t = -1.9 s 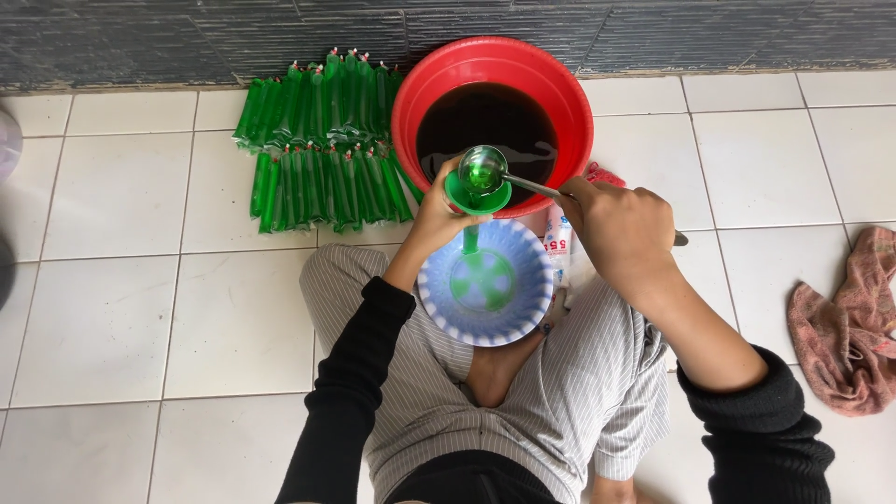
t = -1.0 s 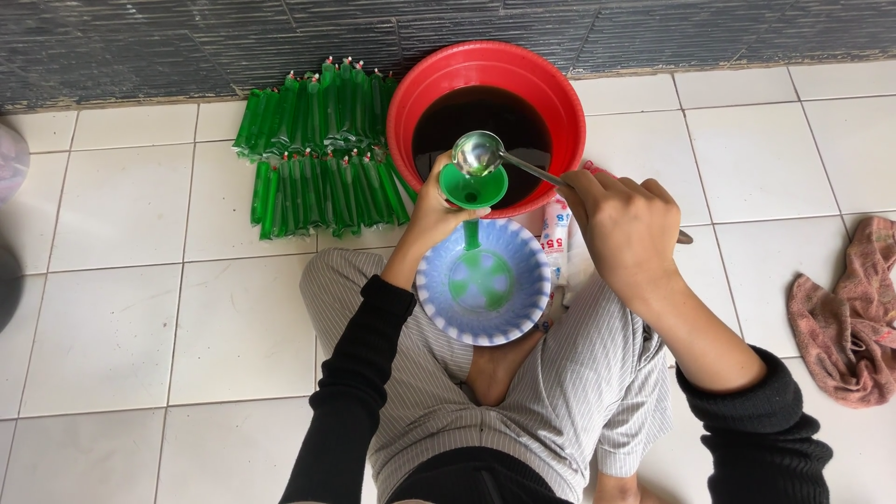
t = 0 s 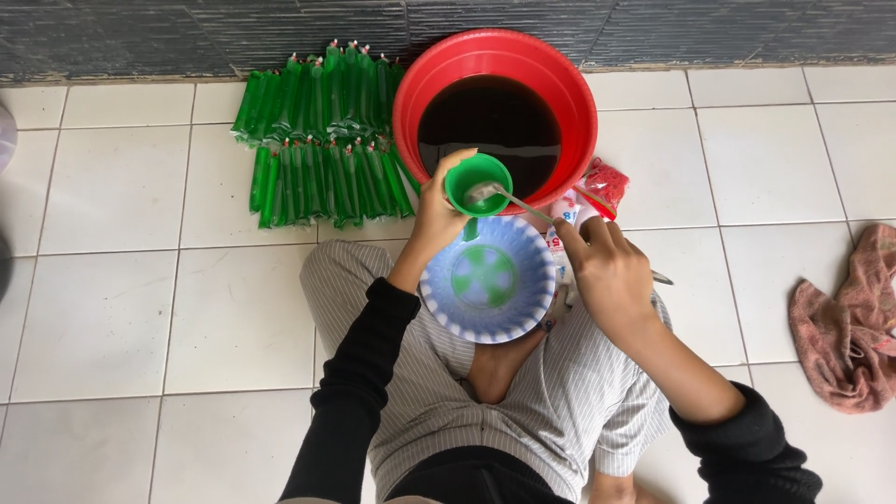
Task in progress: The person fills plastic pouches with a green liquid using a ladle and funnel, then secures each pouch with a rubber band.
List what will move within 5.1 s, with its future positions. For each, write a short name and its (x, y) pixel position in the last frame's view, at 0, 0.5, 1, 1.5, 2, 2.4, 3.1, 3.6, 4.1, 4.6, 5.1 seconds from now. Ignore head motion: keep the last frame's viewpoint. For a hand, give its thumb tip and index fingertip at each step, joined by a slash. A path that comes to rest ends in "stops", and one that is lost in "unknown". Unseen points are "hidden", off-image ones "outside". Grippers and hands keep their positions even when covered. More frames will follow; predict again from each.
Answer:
metal ladle: (536, 213) (523, 214) (554, 166) (518, 294) (516, 287) stops
green plastic funnel: (477, 186) (460, 187) (463, 208) (460, 237) (479, 249) (524, 242) (492, 243) stops
plastic pouch of green liquid: (470, 230) (467, 233) hidden hidden hidden (466, 266) (478, 266) (465, 291) (482, 268) (485, 279) (494, 269)
left hand: (489, 201)/(473, 149) (476, 199)/(446, 152) (475, 220)/(454, 173) (467, 246)/(446, 207) (466, 266)/(462, 224) (481, 263)/(480, 242) (485, 257)/(490, 211) (503, 282)/(522, 235) (493, 265)/(499, 248) (502, 273)/(492, 272) (505, 267)/(495, 273)
right hand: (577, 231)/(566, 228) (564, 227)/(550, 236) (577, 199)/(583, 197) (539, 300)/(542, 297) (504, 253)/(507, 253) (553, 249)/(552, 252) (487, 260)/(484, 249) (484, 269)/(486, 274) (490, 260)/(487, 256) (502, 273)/(498, 265) (495, 257)/(497, 256)

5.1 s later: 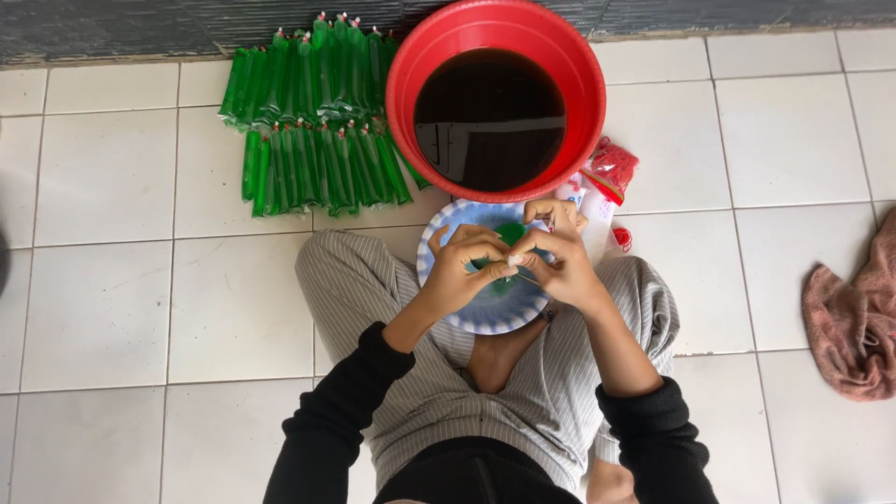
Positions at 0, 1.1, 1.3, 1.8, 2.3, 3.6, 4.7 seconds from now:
plastic pouch of green liquid: (507, 269) (537, 247) (532, 245) (490, 262) (479, 262) (629, 149) (514, 164)
red rubber band: hidden (615, 260) (626, 243) (501, 262) (530, 230) hidden (477, 147)
left hand: (518, 267)/(508, 272) (539, 251)/(536, 258) (538, 252)/(527, 260) (493, 260)/(490, 271) (505, 236)/(494, 233) (643, 202)/(613, 206) (489, 135)/(488, 142)
right hand: (508, 256)/(510, 255) (621, 250)/(623, 246) (607, 242)/(606, 234) (499, 262)/(502, 261) (616, 218)/(619, 222) (545, 233)/(561, 251) (467, 183)/(466, 156)

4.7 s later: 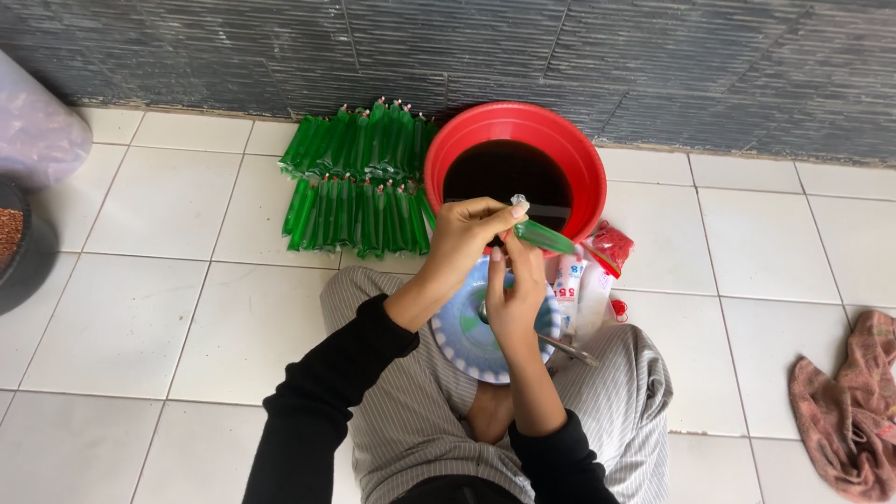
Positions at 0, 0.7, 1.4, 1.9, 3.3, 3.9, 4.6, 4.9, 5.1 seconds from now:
plastic pouch of green liquid: (542, 235) (496, 227) (472, 263) (491, 286) (506, 301) (504, 316) (515, 300) (494, 327) (504, 318)
red rubber band: (514, 218) hidden hidden (491, 278) (514, 291) (523, 290) (519, 281) (515, 279) (521, 284)
left hand: (525, 209)/(523, 216) (500, 220)/(498, 220) (478, 250)/(472, 252) (480, 263)/(482, 268) (509, 282)/(509, 280) (524, 288)/(523, 289) (509, 271)/(514, 276) (513, 278)/(504, 272) (519, 279)/(515, 278)
right hand: (500, 247)/(502, 225) (487, 250)/(481, 244) (465, 283)/(472, 283) (503, 288)/(505, 305) (518, 296)/(522, 290) (524, 295)/(521, 279) (534, 298)/(552, 266) stops

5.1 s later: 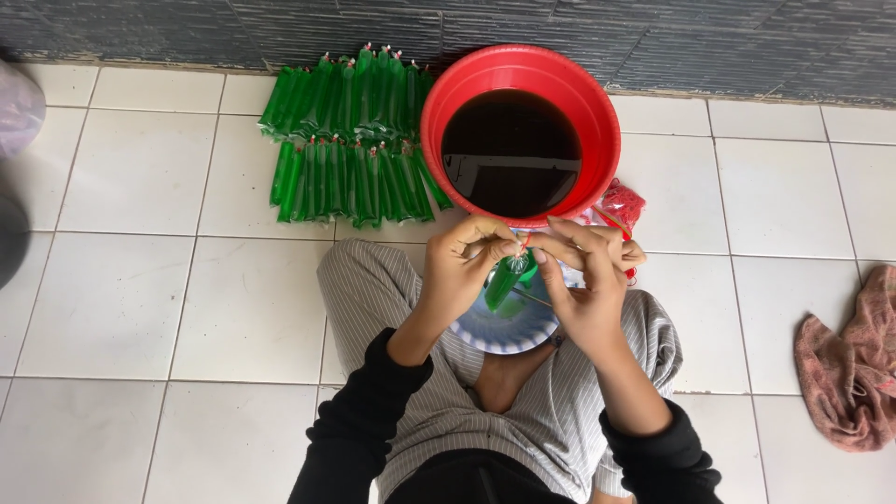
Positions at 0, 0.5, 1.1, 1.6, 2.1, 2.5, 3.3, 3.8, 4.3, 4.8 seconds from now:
plastic pouch of green liquid: (504, 279) (500, 281) (507, 295) (494, 259) (400, 209) (375, 191) (386, 182) hidden hidden hidden
red rubber band: (522, 241) (516, 252) (527, 263) (531, 214) (401, 175) (377, 161) (387, 141) hidden hidden hidden
left hand: (520, 236)/(516, 234) (518, 235)/(511, 238) (519, 257)/(519, 243) (479, 289)/(483, 264) (394, 247)/(391, 232) (381, 212)/(381, 212) (513, 262)/(517, 255) (575, 281)/(575, 271) (582, 303)/(579, 275) (591, 272)/(584, 269)
right hand: (537, 248)/(549, 221) (524, 251)/(538, 235) (528, 257)/(531, 254) (536, 205)/(538, 202) (404, 245)/(411, 219) (386, 227)/(388, 205) (563, 272)/(566, 262) (592, 293)/(591, 293) (619, 278)/(621, 280) (609, 294)/(614, 283)

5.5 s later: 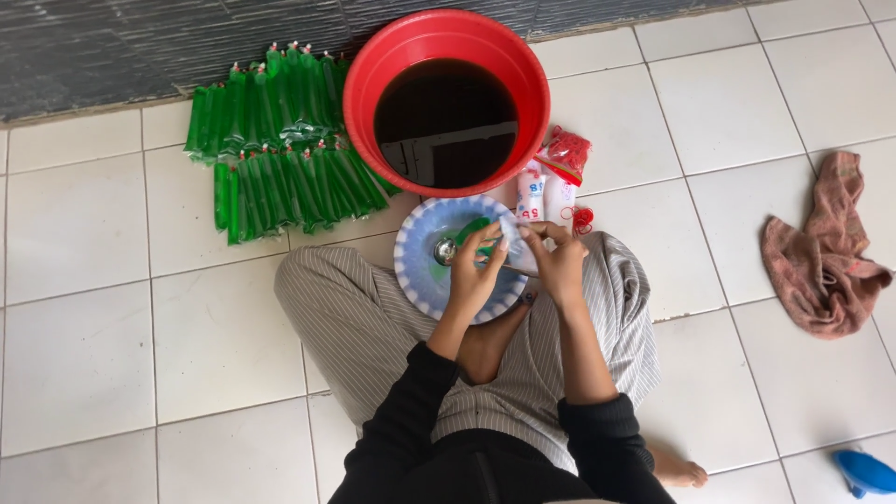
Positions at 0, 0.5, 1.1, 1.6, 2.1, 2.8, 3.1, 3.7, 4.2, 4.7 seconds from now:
metal ladle: (501, 267) (501, 267) (501, 267) (501, 267) (501, 267) (501, 267) (501, 267) (501, 267) (490, 274) (523, 166)
green plastic funnel: (473, 235) (473, 235) (470, 254) (502, 216) (462, 233) (466, 233) (466, 236) (441, 254) (391, 236) (405, 223)
clear plastic pouch: (515, 248) (456, 259) (445, 256) (452, 253) (441, 259) (439, 265) (445, 264) hidden hidden hidden
left hand: (502, 241)/(498, 227) (452, 249)/(455, 251) (449, 252)/(443, 247) (455, 251)/(449, 246) (447, 252)/(445, 249) (439, 251)/(446, 254) (453, 260)/(451, 247) (468, 270)/(433, 231) (418, 255)/(369, 222) (435, 253)/(388, 217)
right hand: (519, 230)/(522, 231) (529, 242)/(529, 238) (482, 268)/(478, 260) (519, 251)/(523, 250) (489, 260)/(490, 259) (493, 259)/(495, 261) (491, 263)/(492, 263) (464, 282)/(461, 279) (504, 274)/(506, 272) (537, 181)/(537, 172)

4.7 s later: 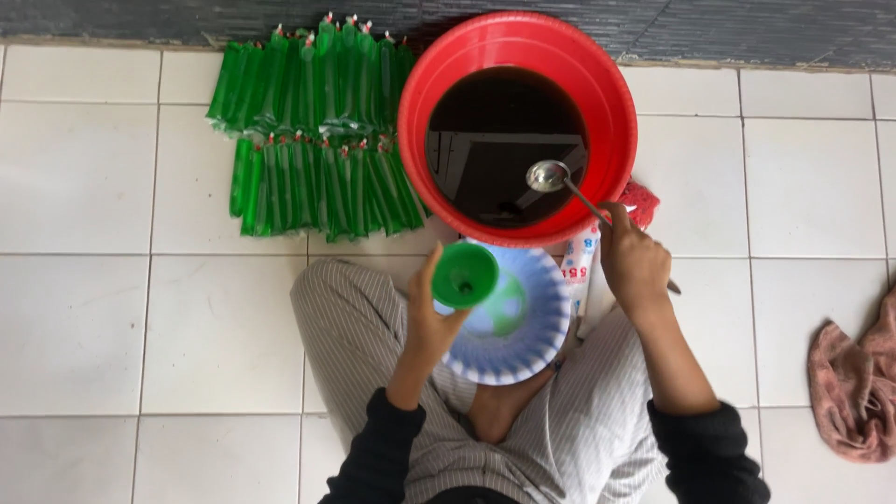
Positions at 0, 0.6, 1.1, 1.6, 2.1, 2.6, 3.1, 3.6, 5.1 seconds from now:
metal ladle: (589, 204) (565, 211) (602, 222) (604, 291) (620, 328) (648, 227) (551, 218) (571, 216) (609, 322)
green plastic funnel: (463, 276) (484, 256) (508, 245) (533, 245) (538, 248) (494, 253) (482, 252) (481, 249) (526, 258)
clear plastic pouch: hidden hidden hidden hidden (505, 305) hidden hidden hidden (492, 320)
left hand: (478, 294)/(436, 246) (482, 281)/(459, 221) (505, 263)/(496, 208) (523, 258)/(508, 210) (528, 261)/(503, 216) (513, 276)/(472, 212) (486, 273)/(459, 222) (468, 266)/(459, 218) (522, 272)/(509, 219)
right hand: (602, 228)/(604, 217) (579, 215)/(573, 214) (622, 223)/(614, 215) (635, 296)/(629, 286) (648, 331)/(646, 323) (657, 254)/(665, 250) (566, 230)/(560, 225) (583, 215)/(580, 213) (657, 326)/(649, 324)

